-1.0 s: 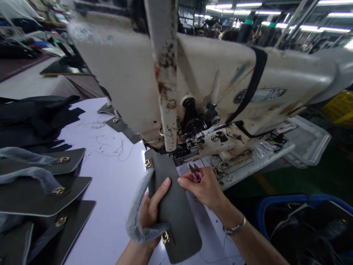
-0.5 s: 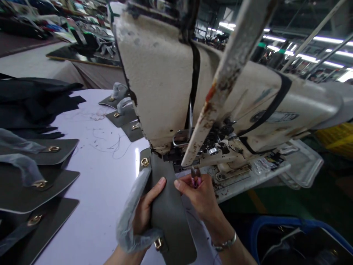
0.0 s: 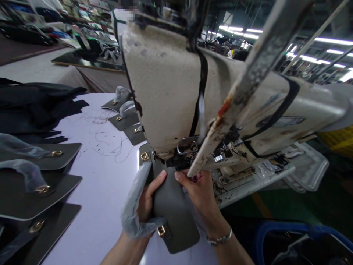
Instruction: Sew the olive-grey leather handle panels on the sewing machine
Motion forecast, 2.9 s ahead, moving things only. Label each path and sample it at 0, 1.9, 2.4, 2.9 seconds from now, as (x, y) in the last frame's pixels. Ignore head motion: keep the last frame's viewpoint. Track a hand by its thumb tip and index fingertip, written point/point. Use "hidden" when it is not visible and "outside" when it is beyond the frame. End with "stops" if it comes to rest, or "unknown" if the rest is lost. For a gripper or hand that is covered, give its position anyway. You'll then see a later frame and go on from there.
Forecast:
olive-grey leather panel with wrapped handle: (165, 199) hidden hidden (149, 183)
pink thread snips: (196, 177) (186, 175) (187, 176) (182, 181)
right hand: (177, 175)/(177, 179) (173, 171)/(166, 182) (173, 171)/(166, 182) (169, 173)/(165, 190)

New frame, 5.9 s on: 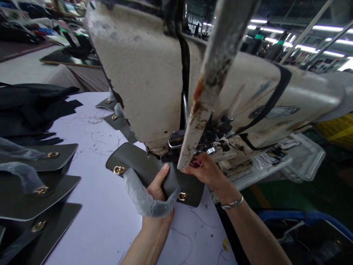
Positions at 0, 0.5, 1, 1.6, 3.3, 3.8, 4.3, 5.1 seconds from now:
olive-grey leather panel with wrapped handle: (154, 177) (153, 174) (152, 167) (154, 165) (142, 150) (138, 146) (123, 153) (140, 192)
pink thread snips: (195, 163) (195, 164) (193, 168) (188, 169) (177, 180) (175, 176) (177, 176) (185, 173)
left hand: (168, 163)/(160, 159) (170, 160)/(164, 153) (169, 161)/(160, 152) (164, 157)/(164, 150) unknown
right hand: (180, 168)/(187, 174) (179, 168)/(183, 173) (177, 169)/(187, 179) (172, 168)/(173, 175) (166, 169)/(162, 183) (164, 164)/(159, 176) (166, 165)/(166, 180) (170, 169)/(173, 180)

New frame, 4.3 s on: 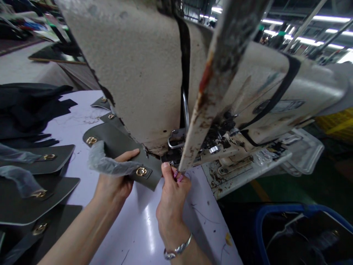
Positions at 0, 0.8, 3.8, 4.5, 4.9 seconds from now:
olive-grey leather panel with wrapped handle: (121, 153) (140, 192) (118, 210) (178, 214) (178, 207)
pink thread snips: (178, 175) (185, 172) (175, 175) (189, 169) (190, 168)
right hand: (166, 164)/(166, 180) (170, 168)/(174, 180) (166, 164)/(158, 174) (171, 167)/(176, 176) (170, 166)/(172, 174)

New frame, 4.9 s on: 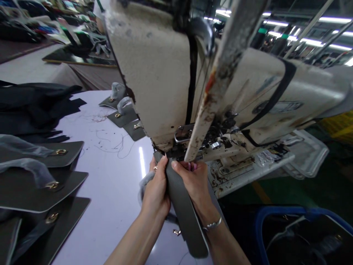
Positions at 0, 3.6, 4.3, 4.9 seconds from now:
olive-grey leather panel with wrapped handle: (179, 202) (107, 172) stops
olive-grey leather panel with wrapped handle: (33, 188) outside (137, 202) (141, 157)
pink thread snips: (192, 166) (193, 211) (181, 197) (191, 184)
left hand: (169, 157)/(167, 154) (12, 165)/(1, 163) (124, 184)/(130, 181) (147, 160)/(133, 160)
right hand: (173, 163)/(174, 171) (178, 209)/(177, 196) (155, 199)/(148, 190) (170, 180)/(166, 194)

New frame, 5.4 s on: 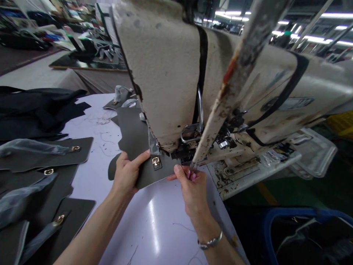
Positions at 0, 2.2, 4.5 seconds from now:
olive-grey leather panel with wrapped handle: (113, 166) hidden (92, 143)
olive-grey leather panel with wrapped handle: (142, 151) (134, 143) (141, 195)
pink thread snips: (191, 174) (180, 173) (149, 186)
left hand: (153, 150)/(144, 146) (149, 147)/(139, 142) (107, 143)/(105, 152)
right hand: (177, 164)/(169, 178) (169, 162)/(165, 177) (155, 164)/(132, 178)

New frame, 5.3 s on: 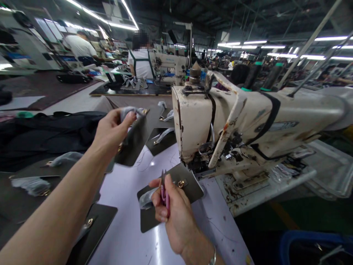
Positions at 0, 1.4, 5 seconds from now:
olive-grey leather panel with wrapped handle: (163, 197) (165, 200) (145, 183)
pink thread snips: (165, 193) (212, 182) (196, 185)
left hand: (133, 115)/(132, 114) (189, 199)/(193, 208) unknown
right hand: (168, 176)/(152, 185) (195, 186)/(194, 187) (186, 174)/(181, 185)

